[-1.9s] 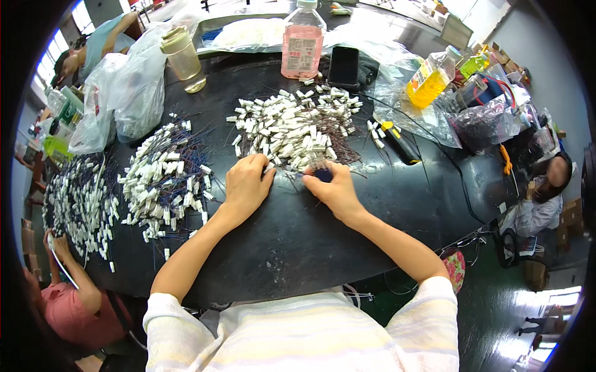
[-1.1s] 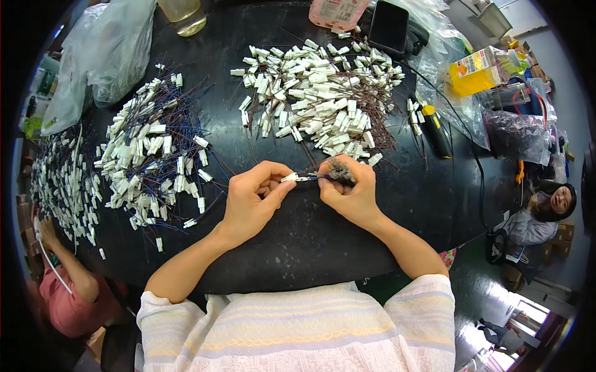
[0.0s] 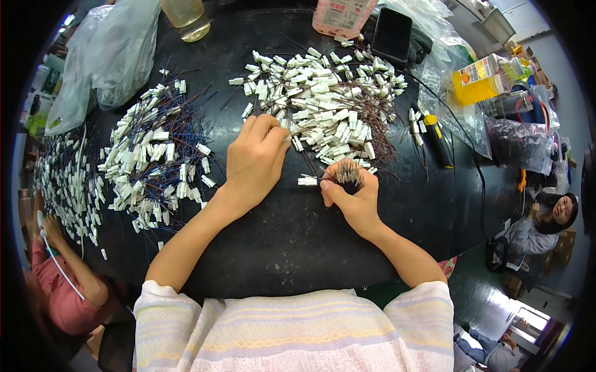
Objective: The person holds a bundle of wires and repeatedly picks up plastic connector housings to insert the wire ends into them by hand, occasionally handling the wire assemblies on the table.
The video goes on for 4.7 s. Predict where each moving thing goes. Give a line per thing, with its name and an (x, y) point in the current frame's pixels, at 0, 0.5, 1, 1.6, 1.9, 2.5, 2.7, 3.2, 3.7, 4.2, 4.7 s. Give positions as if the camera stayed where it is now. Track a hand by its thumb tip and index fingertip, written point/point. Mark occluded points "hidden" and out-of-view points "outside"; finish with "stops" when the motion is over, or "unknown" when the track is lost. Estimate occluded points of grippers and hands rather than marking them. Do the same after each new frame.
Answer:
bundle of dark blue wires: (347, 178) (341, 180) (337, 181) (332, 183) (329, 183) (334, 181) (330, 184) (338, 176) (328, 179) (330, 183) (336, 184)
white connector with brown wire: (307, 181) (304, 187) (304, 190) (299, 200) (298, 203) (304, 198) (307, 200) (303, 189) (297, 211) (298, 216) (294, 206)
white connector with brown wire: hidden (289, 181) (292, 188) (292, 192) (293, 191) (292, 193) (297, 194) (296, 182) (299, 191) stops
white connector with brown wire: hidden hidden hidden hidden hidden hidden hidden hidden (282, 177) (279, 177) (293, 189)
left hand: (284, 147)/(285, 135) (289, 184)/(292, 176) (292, 193)/(293, 184) (291, 195)/(291, 189) (294, 195)/(294, 188) (293, 196)/(292, 189) (299, 198)/(298, 190) (291, 153)/(298, 146) (285, 181)/(287, 173) (282, 182)/(285, 173) (291, 191)/(295, 184)
right hand: (322, 185)/(325, 180) (319, 185)/(323, 184) (317, 186)/(321, 180) (312, 192)/(313, 189) (312, 194)/(311, 190) (314, 196)/(313, 190) (314, 194)/(313, 189) (321, 187)/(317, 179) (316, 190)/(315, 190) (315, 193)/(317, 195) (313, 192)/(314, 185)

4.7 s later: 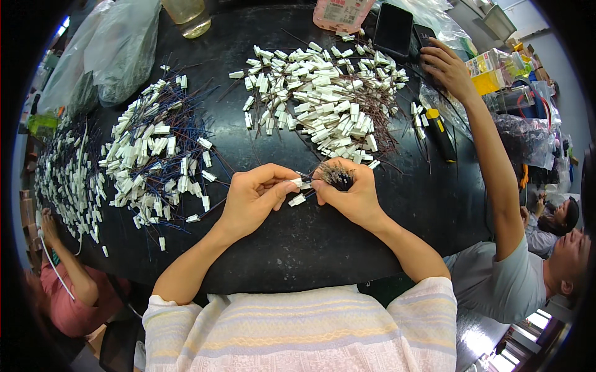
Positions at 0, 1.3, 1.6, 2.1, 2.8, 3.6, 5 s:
white connector with brown wire: (304, 185) (296, 179) (296, 185) (294, 184) (295, 192) hidden (294, 194)
white connector with brown wire: hidden (290, 169) (299, 175) (297, 172) (302, 183) hidden (301, 184)
white connector with brown wire: hidden hidden hidden hidden (289, 168) (304, 174) (302, 178)
left hand: (294, 185)/(298, 178) (283, 171)/(284, 165) (290, 176)/(293, 170) (289, 141)/(284, 129) (287, 172)/(287, 167) (293, 184)/(295, 175) (289, 169)/(297, 159)

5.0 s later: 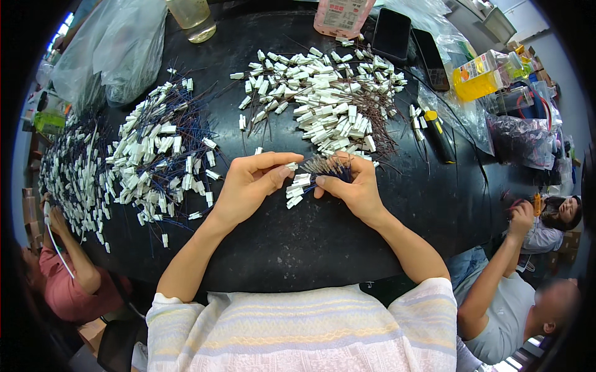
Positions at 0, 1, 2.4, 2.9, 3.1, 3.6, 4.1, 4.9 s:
bundle of dark blue wires: (332, 169) (334, 174) (332, 171) (332, 177) (332, 175) (327, 180) stops
white connector with brown wire: (294, 202) (298, 207) (297, 206) (296, 211) (299, 207) (296, 213) stops
white connector with brown wire: (294, 193) (297, 198) (295, 197) (295, 202) stops
white connector with brown wire: (301, 183) (303, 188) (299, 186) (297, 194) (299, 191) (294, 195) stops
white connector with brown wire: (292, 166) (303, 179) hidden hidden hidden hidden hidden hidden
white connector with brown wire: hidden hidden (282, 172) (290, 179) (292, 181) stops
left hand: (289, 169)/(297, 160) (296, 182)/(301, 176) (278, 176)/(275, 169) (283, 182)/(285, 177) (284, 185)/(286, 179) (276, 185)/(284, 180) (280, 189)/(288, 183) (289, 186)/(290, 178)
right hand: (319, 180)/(323, 179) (319, 182)/(321, 179) (317, 182)/(322, 180) (315, 189)/(317, 183) (318, 186)/(319, 180) (314, 189)/(311, 184) stops

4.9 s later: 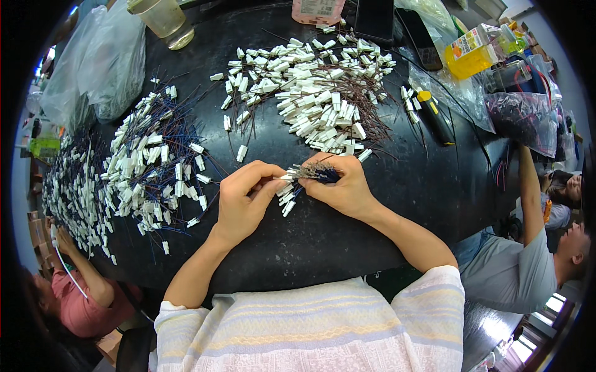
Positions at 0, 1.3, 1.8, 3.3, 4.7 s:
bundle of dark blue wires: (319, 174) (355, 151) (347, 144) (321, 176) (320, 173)
white connector with brown wire: (241, 153) (241, 153) (241, 153) (293, 185) (289, 191)
left hand: (280, 183)/(279, 174) (141, 163)/(133, 147) (217, 136)/(228, 121) (289, 191)/(287, 183) (269, 166)/(267, 177)
right hand: (305, 183)/(303, 177) (332, 163)/(324, 165) (333, 151)/(335, 144) (306, 185)/(310, 183) (303, 183)/(307, 178)

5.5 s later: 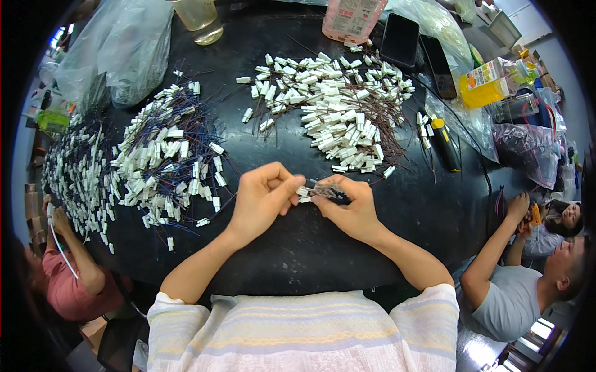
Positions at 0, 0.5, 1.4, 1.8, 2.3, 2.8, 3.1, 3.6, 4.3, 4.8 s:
bundle of dark blue wires: (333, 193) (340, 181) (345, 187) (343, 187) (342, 190) (340, 186) (344, 184) (340, 186) (343, 192) (345, 186)
white connector with brown wire: (304, 199) (307, 189) (311, 198) (311, 198) (309, 204) (307, 200) (308, 201) (307, 202) (312, 211) (311, 203)
white connector with brown wire: (303, 192) (304, 183) (309, 194) (307, 194) (305, 201) (301, 195) (304, 197) (301, 199) (305, 209) hidden
white connector with brown wire: hidden (283, 150) (302, 186) (301, 187) (307, 192) (309, 187) (307, 188) (305, 190) hidden hidden
white connector with brown wire: hidden hidden (285, 132) (285, 132) (285, 132) (285, 132) (290, 151) (298, 183) (315, 198) (305, 193)
left hand: (295, 174)/(292, 178) (284, 156)/(277, 153) (299, 189)/(299, 180) (289, 192)/(293, 182) (293, 194)/(300, 187) (286, 181)/(301, 174) (277, 137)/(286, 128) (290, 186)/(293, 176) (301, 198)/(311, 190) (306, 200)/(311, 185)

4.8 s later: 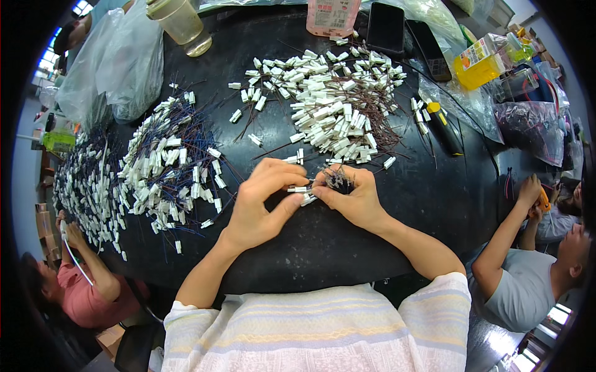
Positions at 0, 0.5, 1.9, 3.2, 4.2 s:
bundle of dark blue wires: (340, 180) (358, 165) (335, 187) (333, 184) (341, 175)
left hand: (301, 197)/(305, 181) (187, 176)/(187, 159) (297, 200)/(300, 186) (299, 200)/(300, 190) (157, 144)/(148, 129)
right hand: (315, 191)/(317, 188) (335, 178)/(336, 178) (319, 197)/(325, 192) (321, 195)/(322, 192) (326, 181)/(326, 182)

